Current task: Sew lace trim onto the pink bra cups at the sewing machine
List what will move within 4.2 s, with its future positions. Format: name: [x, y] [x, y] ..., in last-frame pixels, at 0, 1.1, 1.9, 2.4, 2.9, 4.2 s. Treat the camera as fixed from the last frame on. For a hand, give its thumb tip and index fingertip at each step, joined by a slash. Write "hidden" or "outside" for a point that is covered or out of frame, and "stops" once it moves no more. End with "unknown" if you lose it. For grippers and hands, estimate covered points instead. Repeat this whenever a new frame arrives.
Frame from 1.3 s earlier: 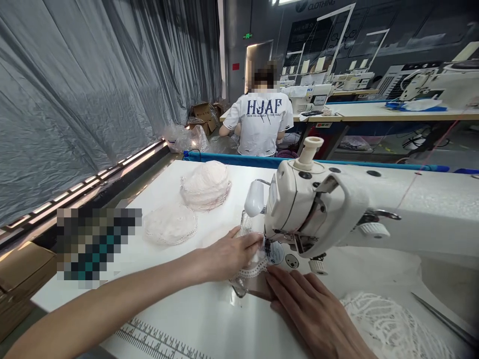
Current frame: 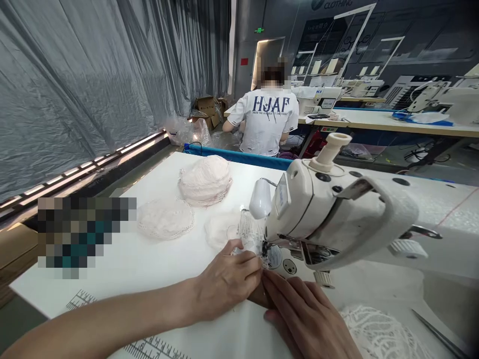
pale pink lace and mesh bra cup: [238, 233] [225, 231] hidden outside outside outside
left hand: [254, 272]/[262, 276] [201, 238]/[206, 245] unknown
right hand: [271, 303]/[263, 280] [262, 341]/[248, 317] unknown

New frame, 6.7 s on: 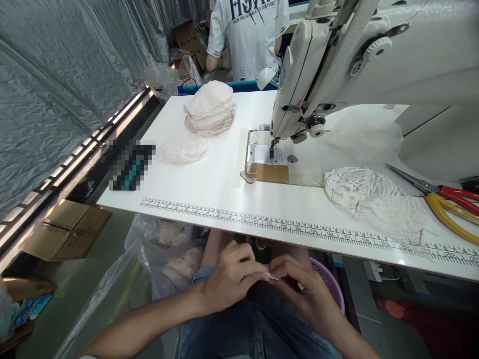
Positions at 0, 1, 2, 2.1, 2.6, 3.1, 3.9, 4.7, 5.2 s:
pale pink lace and mesh bra cup: [269, 276] [255, 275] [258, 277] [258, 276] [262, 280] [263, 282] [266, 285] [268, 290] [269, 290]
left hand: [268, 271]/[269, 271] [248, 256]/[235, 258] [250, 258]/[236, 259] [248, 258]/[234, 257] [258, 270]/[242, 266] [262, 271]/[245, 268] [266, 279]/[260, 279] [275, 280]/[263, 281] [274, 295]/[268, 287]
right hand: [274, 277]/[274, 285] [279, 291]/[283, 298] [277, 294]/[284, 302] [277, 295]/[287, 306] [274, 297]/[280, 305] [274, 296]/[276, 297] [278, 302]/[280, 307] [276, 302]/[280, 307] [271, 293]/[277, 304]

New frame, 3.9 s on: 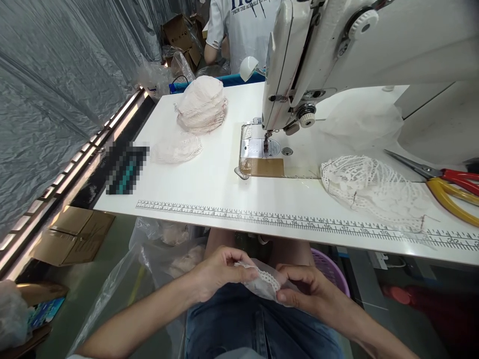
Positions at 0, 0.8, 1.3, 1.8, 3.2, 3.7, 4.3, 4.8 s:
pale pink lace and mesh bra cup: [263, 281] [265, 286] [267, 286] [271, 281] [218, 229] [235, 173] [250, 170] [242, 145]
left hand: [262, 276]/[257, 275] [271, 276]/[261, 277] [270, 290]/[265, 283] [268, 284]/[264, 278] [247, 189]/[247, 196] [263, 156]/[260, 160] [263, 147]/[262, 154] [260, 149]/[258, 151]
right hand: [275, 297]/[278, 302] [272, 297]/[278, 302] [268, 289]/[276, 299] [273, 284]/[279, 293] [249, 201]/[272, 221] [282, 162]/[261, 163] [278, 170]/[261, 166] [275, 170]/[266, 159]

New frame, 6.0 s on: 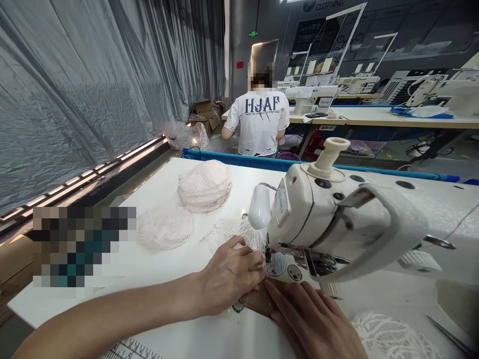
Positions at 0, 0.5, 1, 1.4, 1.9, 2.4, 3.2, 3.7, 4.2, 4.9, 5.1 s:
pale pink lace and mesh bra cup: [237, 235] [232, 231] [265, 308] [281, 345] [283, 308] [287, 299] [290, 275] [290, 274] [288, 269] [284, 264] [285, 264]
left hand: [265, 275]/[264, 275] [261, 267]/[264, 260] [250, 286]/[255, 285] [245, 292]/[268, 294] [251, 287]/[263, 291] [255, 279]/[269, 278] [255, 283]/[261, 291] [253, 282]/[264, 289] [259, 284]/[274, 282] [257, 280]/[272, 271] [258, 281]/[273, 272]
right hand: [280, 306]/[266, 281] [283, 297]/[267, 275] [285, 320]/[278, 277] [297, 304]/[289, 299] [293, 291]/[273, 267] [289, 292]/[273, 265] [282, 312]/[275, 313] [281, 311]/[272, 312] [281, 319]/[276, 286] [276, 319]/[273, 276] [275, 317]/[273, 280]

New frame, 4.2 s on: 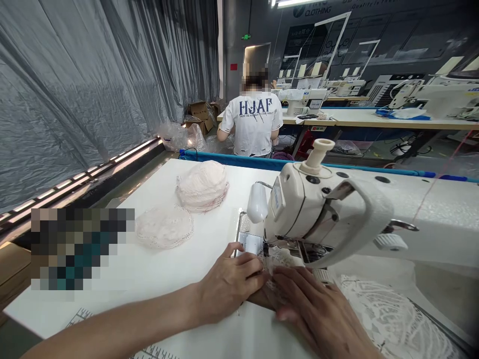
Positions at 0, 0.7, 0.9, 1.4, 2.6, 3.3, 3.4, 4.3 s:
left hand: [259, 278]/[272, 275] [256, 274]/[270, 265] [257, 275]/[271, 266] [253, 269]/[266, 263] unknown
right hand: [280, 307]/[274, 279] [275, 308]/[271, 269] [274, 308]/[272, 273] [281, 287]/[276, 262] unknown

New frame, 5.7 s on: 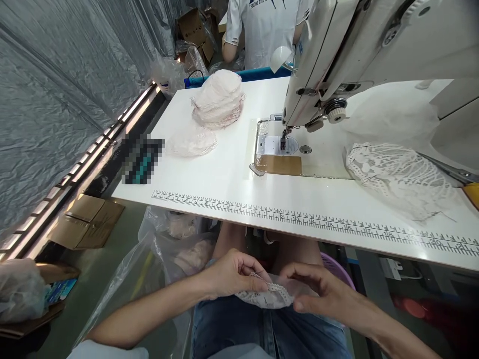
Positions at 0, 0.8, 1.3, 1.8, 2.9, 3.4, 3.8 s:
pale pink lace and mesh bra cup: [271, 292] [269, 289] [274, 288] [321, 203] [281, 194] stops
left hand: [275, 289]/[272, 286] [264, 294]/[266, 284] [262, 287]/[263, 281] [279, 200]/[284, 203] [251, 209]/[260, 207] [248, 215]/[254, 211] [245, 215]/[251, 212]
right hand: [288, 303]/[282, 292] [279, 295]/[282, 301] [287, 306]/[289, 303] [364, 209]/[348, 218] [305, 232]/[283, 224] [296, 234]/[278, 223] [297, 235]/[280, 225]

